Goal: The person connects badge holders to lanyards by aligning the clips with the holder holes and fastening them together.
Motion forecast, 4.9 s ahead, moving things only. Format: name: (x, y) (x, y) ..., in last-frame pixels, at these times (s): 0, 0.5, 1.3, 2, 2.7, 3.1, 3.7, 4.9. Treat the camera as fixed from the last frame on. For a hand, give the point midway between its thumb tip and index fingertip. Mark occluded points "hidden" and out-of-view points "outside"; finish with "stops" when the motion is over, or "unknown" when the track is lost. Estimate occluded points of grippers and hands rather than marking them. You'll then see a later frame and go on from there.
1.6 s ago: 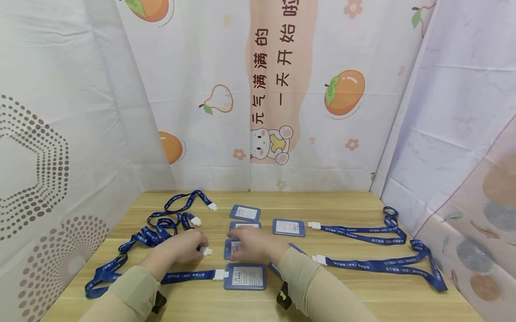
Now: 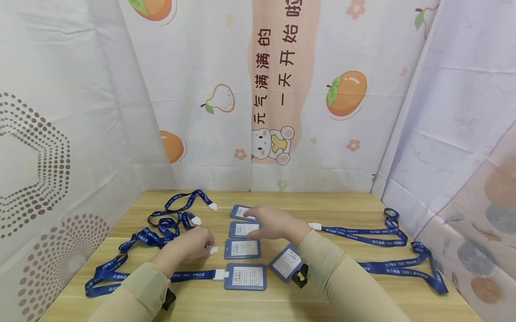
right hand: (248, 229) (251, 231) (249, 247) (248, 253) (251, 254) (254, 256) (256, 257) (258, 257)

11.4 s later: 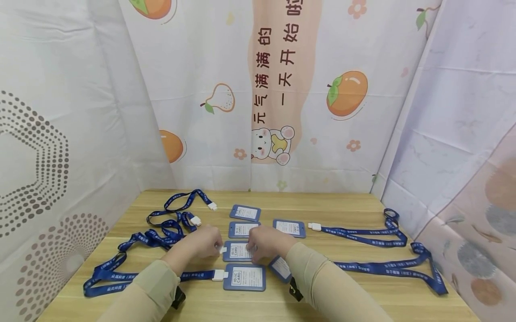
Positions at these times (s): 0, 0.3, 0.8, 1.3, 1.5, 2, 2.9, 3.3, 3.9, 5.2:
blue lanyard with white clip: (156, 240) (155, 240) (158, 242) (158, 242) (157, 243) (158, 241) (158, 242) (160, 242) (180, 242) (180, 242)
left hand: (224, 255) (225, 256) (224, 256) (223, 256) (224, 256) (224, 256) (226, 257) (227, 257) (229, 246) (221, 208)
right hand: (253, 259) (253, 259) (253, 259) (253, 259) (253, 260) (253, 259) (255, 260) (257, 260) (257, 251) (261, 205)

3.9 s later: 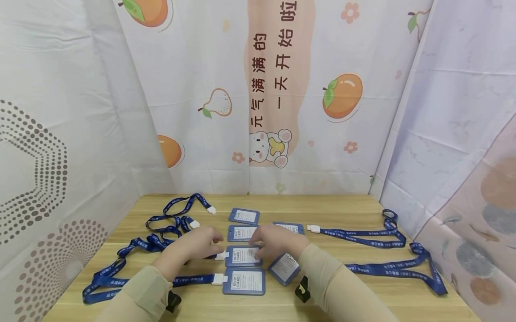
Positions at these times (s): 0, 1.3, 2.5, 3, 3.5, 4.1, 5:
blue lanyard with white clip: (173, 230) (173, 230) (173, 230) (173, 230) (184, 234) (183, 238) (184, 242)
left hand: (228, 250) (219, 211) (206, 210) (204, 218) (200, 223) (198, 228) (204, 231)
right hand: (255, 254) (259, 208) (251, 212) (244, 221) (237, 226) (231, 230) (234, 230)

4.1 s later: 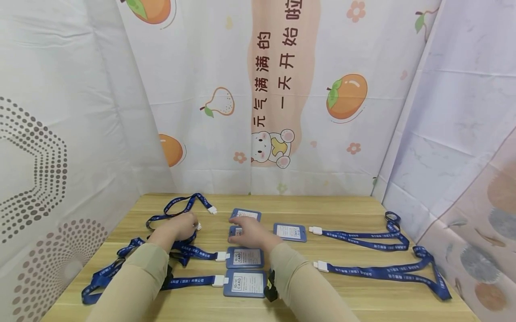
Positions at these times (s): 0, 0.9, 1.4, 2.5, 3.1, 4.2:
blue lanyard with white clip: (185, 241) (184, 244) (187, 246) (189, 243) (190, 244) (167, 231)
left hand: (199, 228) (205, 231) (212, 235) (219, 229) (216, 238) (220, 241)
right hand: (232, 231) (235, 231) (241, 230) (256, 216) (253, 220) (262, 211)

